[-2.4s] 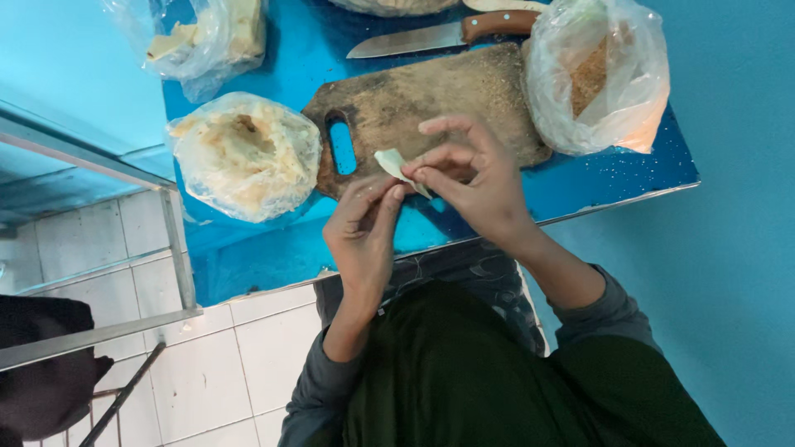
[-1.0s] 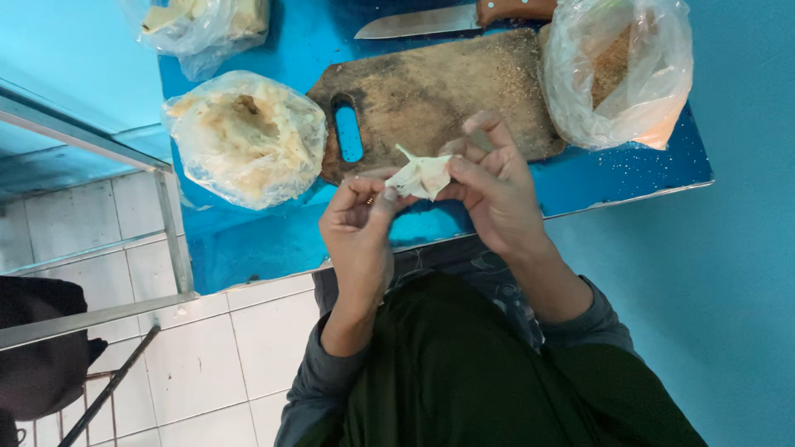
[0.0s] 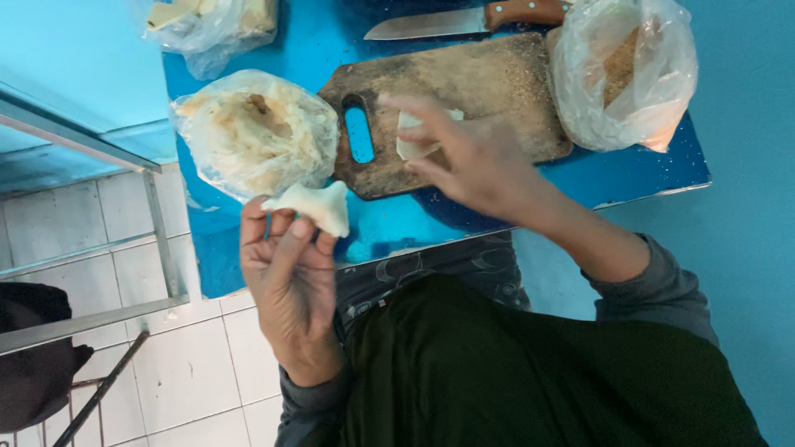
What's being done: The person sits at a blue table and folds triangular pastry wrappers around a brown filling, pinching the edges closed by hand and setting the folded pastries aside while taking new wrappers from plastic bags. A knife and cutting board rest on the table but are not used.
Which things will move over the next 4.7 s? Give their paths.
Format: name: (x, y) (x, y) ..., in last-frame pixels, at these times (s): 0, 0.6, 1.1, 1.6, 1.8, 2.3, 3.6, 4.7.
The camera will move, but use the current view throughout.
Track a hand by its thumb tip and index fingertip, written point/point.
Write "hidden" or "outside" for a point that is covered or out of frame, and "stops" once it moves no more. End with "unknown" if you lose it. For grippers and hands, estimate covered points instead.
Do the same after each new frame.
pale triangular pastry wrapper: (313, 206) (426, 175) (470, 192) (438, 157) (429, 146) stops
pale triangular pastry wrapper: (417, 133) (423, 117) stops
left hand: (301, 223)/(270, 197) (415, 182)/(385, 147) (443, 195)/(424, 149) (420, 156)/(407, 116) (420, 149)/(415, 122) (421, 169)/(416, 146) (424, 175)/(414, 141) (422, 169)/(426, 140)
right hand: (412, 166)/(396, 105) (459, 171)/(450, 118) (482, 185)/(473, 135) (448, 140)/(445, 99) (441, 133)/(436, 93) (411, 92)/(384, 69) (444, 134)/(404, 109) (668, 22)/outside

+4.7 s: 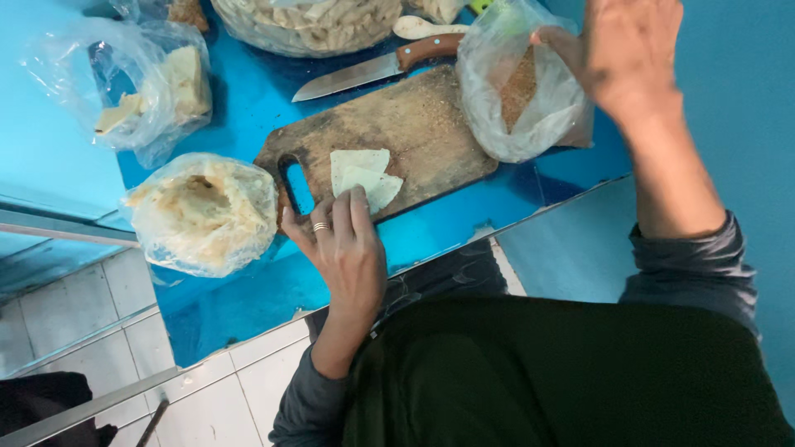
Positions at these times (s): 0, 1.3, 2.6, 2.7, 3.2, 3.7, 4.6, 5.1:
left hand: (357, 211)/(353, 186) (330, 213)/(321, 205) (339, 213)/(330, 207) (339, 214)/(331, 209) (340, 214)/(335, 212) (346, 221)/(348, 196) (354, 200)/(349, 183) (360, 202)/(351, 201)
right hand: (549, 38)/outside (519, 78)/(537, 1) (378, 177)/(378, 125) (364, 193)/(356, 150) (379, 208)/(351, 192) (405, 182)/(392, 149) (396, 182)/(392, 136) (380, 189)/(375, 168)

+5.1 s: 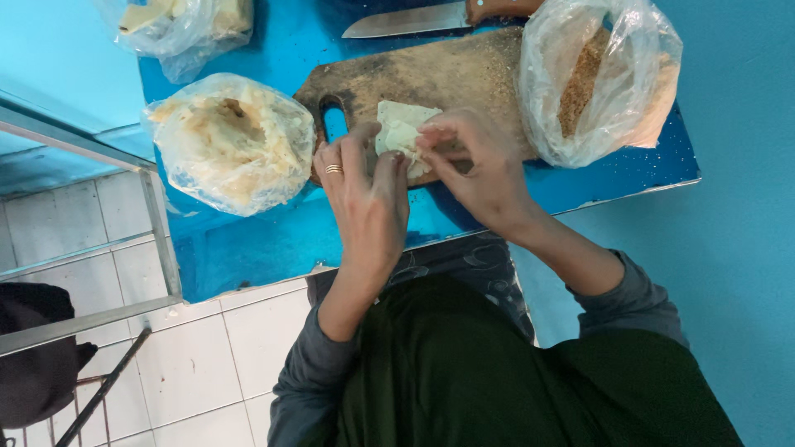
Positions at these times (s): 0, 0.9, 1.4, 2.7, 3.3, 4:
left hand: (403, 162)/(395, 158) (392, 177)/(389, 166) (397, 168)/(392, 160) (399, 141)/(391, 135) (395, 147)/(392, 141) (396, 137)/(391, 131)
right hand: (425, 152)/(427, 127) (435, 176)/(418, 139) (415, 144)/(405, 111) (421, 129)/(422, 107) (417, 136)/(416, 115) (412, 140)/(417, 112)

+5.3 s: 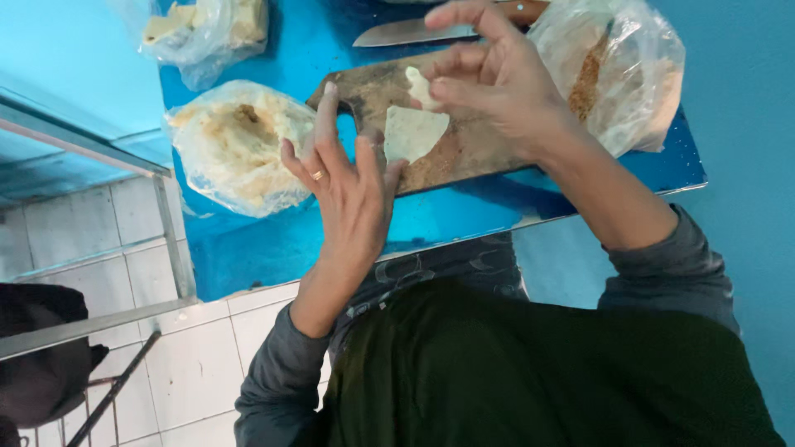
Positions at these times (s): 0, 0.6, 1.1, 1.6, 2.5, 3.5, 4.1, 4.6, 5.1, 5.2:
pale triangular pastry wrapper: (420, 87) (435, 202) (429, 206) (434, 214) hidden hidden hidden hidden hidden hidden
pale triangular pastry wrapper: (412, 133) (412, 133) (412, 133) (412, 133) (412, 133) (443, 119) (459, 133) (419, 158) (449, 97) (449, 121)
left hand: (398, 164)/(375, 136) (446, 214)/(434, 190) (436, 216)/(433, 202) (441, 223)/(437, 204) (317, 213)/(293, 189) (419, 131)/(414, 123) (424, 153)/(425, 141) (391, 173)/(393, 160) (423, 113)/(414, 78) (413, 128)/(405, 93)
right hand: (433, 91)/(436, 30) (450, 182)/(441, 134) (465, 197)/(472, 147) (459, 216)/(457, 182) unknown

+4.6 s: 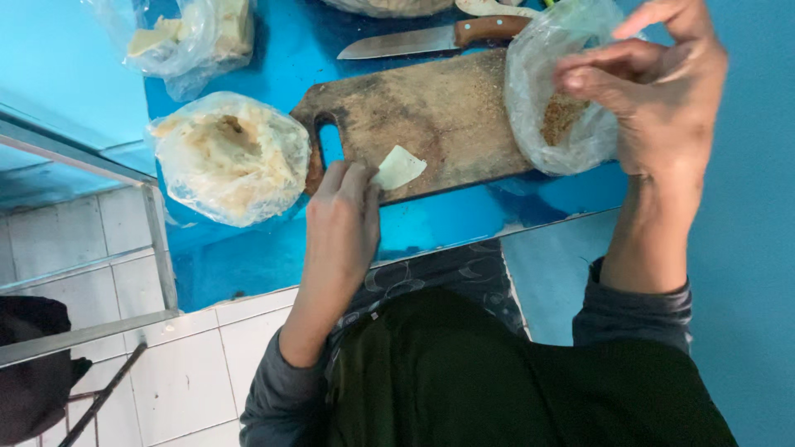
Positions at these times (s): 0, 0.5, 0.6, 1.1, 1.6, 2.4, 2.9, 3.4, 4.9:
pale triangular pastry wrapper: (397, 169) (427, 109) (427, 133) (399, 164) (412, 169) (396, 135) (383, 159) (406, 147) (398, 137)
left hand: (371, 184)/(373, 171) (399, 126)/(388, 91) (391, 140)/(382, 105) (377, 176)/(361, 166) (399, 153)/(397, 147) (406, 144)/(406, 125) (385, 154)/(388, 140) (404, 149)/(402, 131) (391, 162)/(357, 121)
right hand: (581, 70)/(619, 39) (571, 68)/(616, 34) (572, 74)/(616, 38) (525, 97)/(564, 57) (555, 95)/(594, 66) (571, 90)/(607, 65) (568, 89)/(585, 70) (481, 137)/(498, 84) (424, 128)/(428, 104)

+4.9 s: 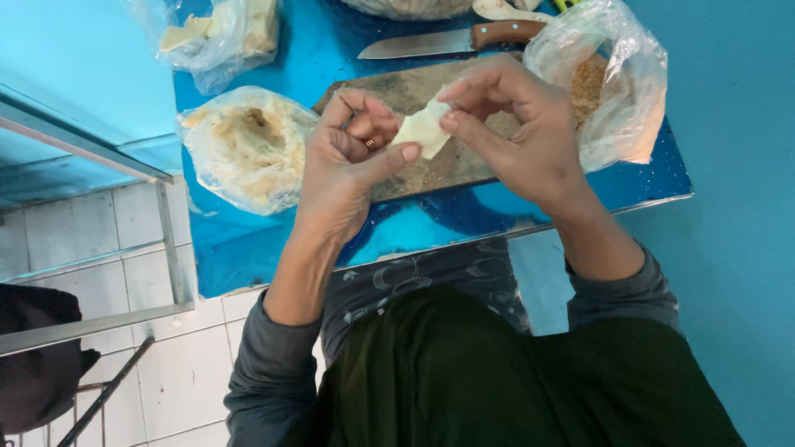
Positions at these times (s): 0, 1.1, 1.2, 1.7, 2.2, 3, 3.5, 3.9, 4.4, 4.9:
pale triangular pastry wrapper: (424, 128) (408, 152) (411, 152) (425, 147) (425, 147) (425, 147) (425, 147) (425, 147) (425, 147) (431, 144)
left hand: (415, 153)/(384, 113) (390, 145)/(388, 122) (399, 137)/(406, 116) (401, 136)/(414, 133) (406, 135)/(421, 123) (396, 154)/(423, 133) (389, 162)/(378, 140) (385, 163)/(381, 157) (409, 158)/(404, 148) (410, 155)/(414, 132)
right hand: (448, 121)/(453, 97) (423, 163)/(422, 130) (423, 164)/(425, 132) (558, 96)/(578, 80) (579, 98)/(583, 63) (490, 117)/(523, 78) (431, 170)/(414, 146) (447, 152)/(446, 125) (474, 162)/(478, 128) (460, 155)/(461, 118)

